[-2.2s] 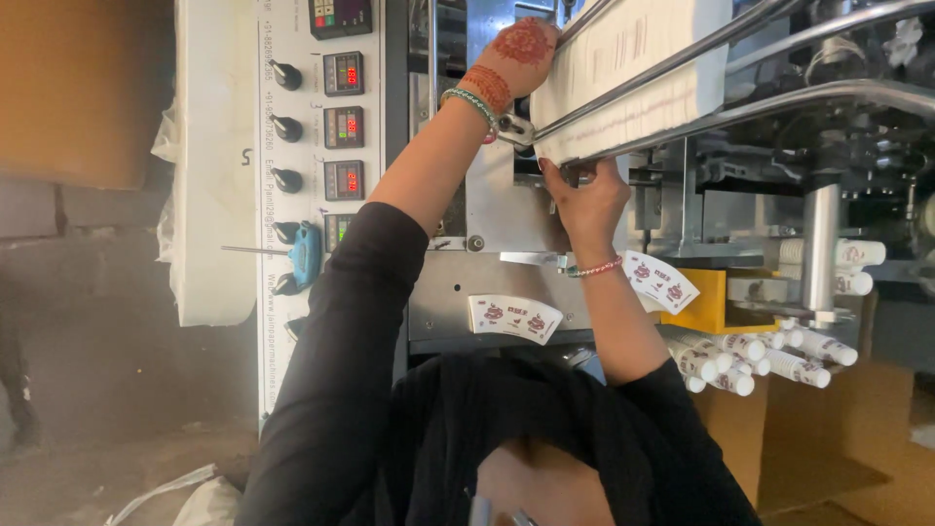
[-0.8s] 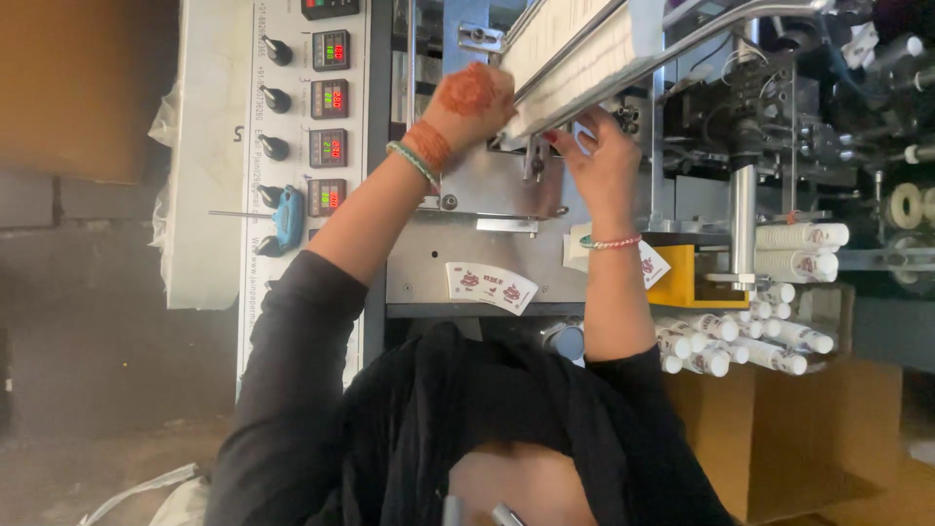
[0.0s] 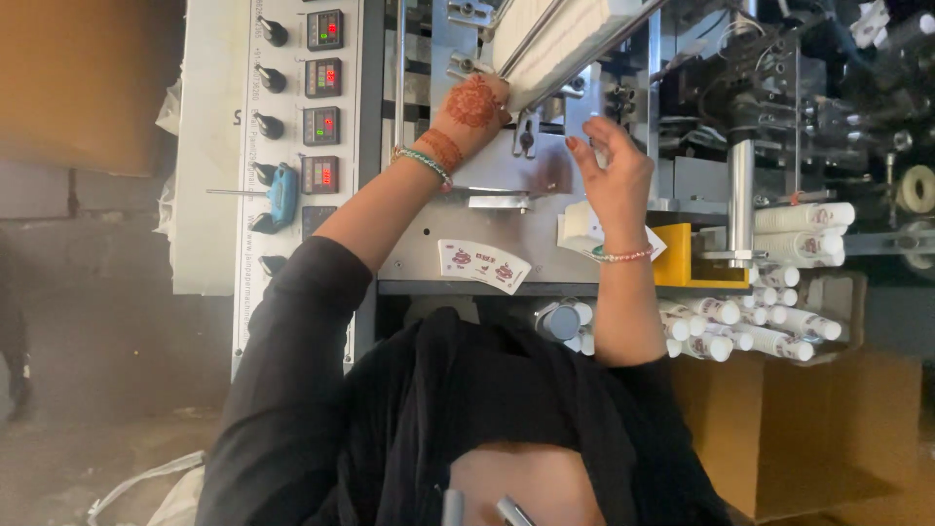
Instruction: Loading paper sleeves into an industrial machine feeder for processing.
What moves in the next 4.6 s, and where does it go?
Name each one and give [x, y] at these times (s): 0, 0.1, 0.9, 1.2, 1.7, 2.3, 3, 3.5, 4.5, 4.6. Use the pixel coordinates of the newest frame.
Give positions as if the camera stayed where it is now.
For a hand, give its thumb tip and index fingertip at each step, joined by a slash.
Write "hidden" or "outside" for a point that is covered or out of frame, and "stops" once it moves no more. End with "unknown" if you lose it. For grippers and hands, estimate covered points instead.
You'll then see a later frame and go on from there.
small bunch of printed paper sleeves: hidden hidden [609, 225] [616, 242] [489, 330] [486, 313] [489, 257] hidden hidden hidden
small bunch of printed paper sleeves: hidden hidden hidden hidden hidden hidden [621, 229] [629, 223] [493, 322] [492, 317]
left hand: [508, 116]/[499, 105] [509, 112]/[501, 105] [475, 241]/[472, 237] [492, 290]/[493, 289] [489, 350]/[479, 333] [468, 324]/[466, 309] [468, 281]/[469, 239] [478, 264]/[480, 250] [485, 344]/[476, 309] [476, 333]/[466, 314]
right hand: [569, 141]/[593, 120] [578, 164]/[593, 144] [610, 251]/[622, 230] [611, 268]/[629, 256] [515, 333]/[509, 322] [498, 329]/[488, 307] [557, 244]/[560, 236] [615, 244]/[635, 229] [512, 349]/[489, 313] [510, 336]/[491, 307]

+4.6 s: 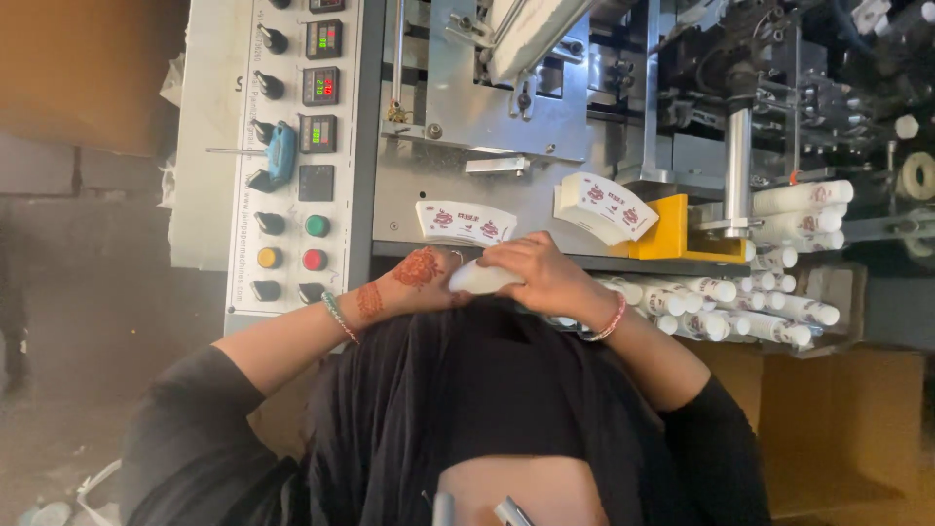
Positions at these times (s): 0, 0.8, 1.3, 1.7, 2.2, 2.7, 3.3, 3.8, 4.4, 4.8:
small bunch of printed paper sleeves: [485, 276] [469, 208] stops
small bunch of printed paper sleeves: hidden hidden hidden hidden hidden hidden [607, 191] [529, 247] [477, 292] [475, 289]
left hand: [470, 295]/[459, 278] [507, 83]/[500, 84] [512, 71]/[513, 70] outside outside outside [425, 152]/[438, 146] [515, 270]/[519, 266] [481, 316]/[478, 299] [457, 301]/[457, 283]
right hand: [502, 294]/[484, 264] [496, 217]/[501, 194] [572, 186]/[577, 172] [549, 141]/[544, 133] [514, 74]/[536, 75] [513, 67]/[539, 71] [600, 219]/[604, 193] [545, 271]/[553, 254] [496, 300]/[489, 287] [493, 304]/[477, 276]

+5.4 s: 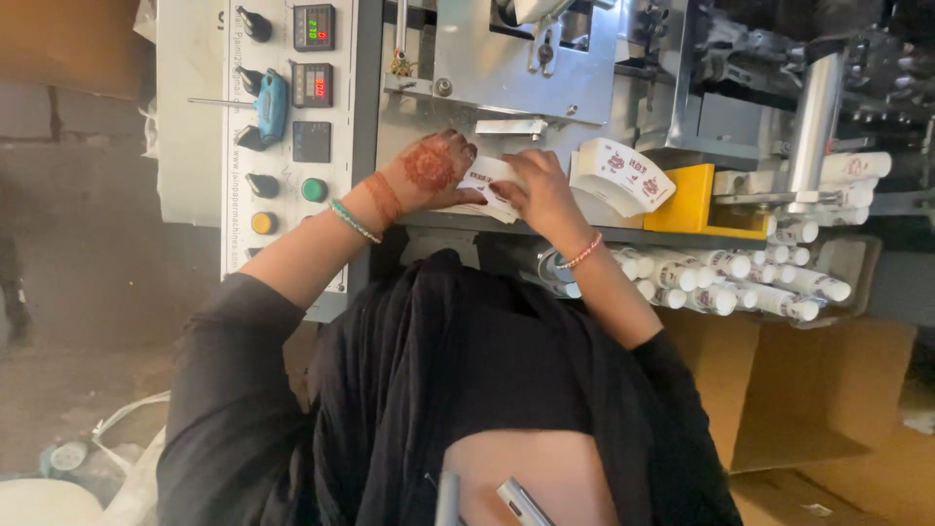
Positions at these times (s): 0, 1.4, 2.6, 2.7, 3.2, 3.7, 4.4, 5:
left hand: [487, 203]/[469, 159] [501, 307]/[482, 278] [469, 214]/[470, 162] [465, 217]/[467, 163] [462, 186]/[472, 162] [467, 198]/[473, 162] [464, 191]/[471, 158] [462, 220]/[476, 162]
right hand: [502, 186]/[507, 159] [523, 280]/[512, 269] [487, 224]/[498, 166] [481, 226]/[493, 171] [502, 216]/[494, 162] [524, 232]/[553, 113] [503, 213]/[503, 161] [498, 215]/[507, 170]

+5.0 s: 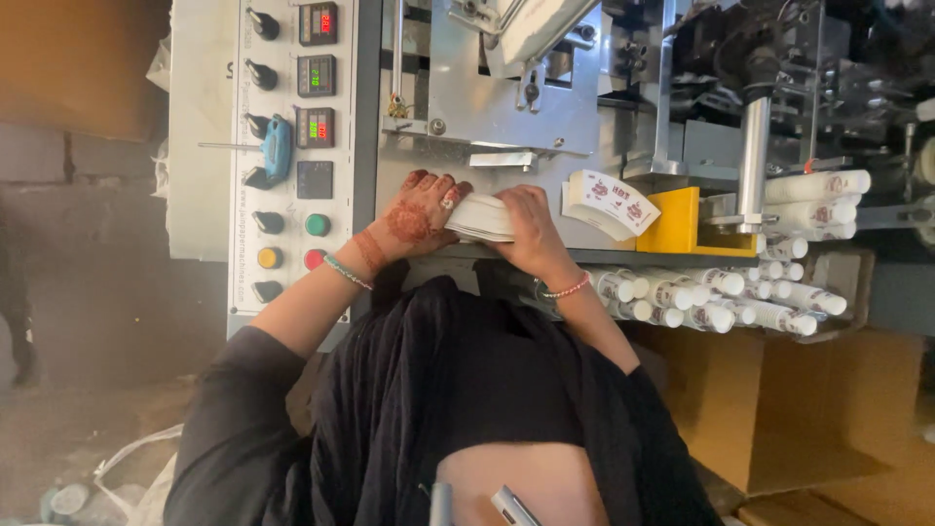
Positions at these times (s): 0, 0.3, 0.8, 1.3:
stack of printed paper cup sleeves: [481, 218] [479, 219] [509, 162] [479, 162]
left hand: [456, 243]/[467, 188] [450, 234]/[460, 192] [466, 161]/[483, 112] [503, 147]/[500, 72]
right hand: [491, 238]/[498, 195] [498, 238]/[490, 196] [504, 207]/[525, 156] [480, 178]/[468, 161]

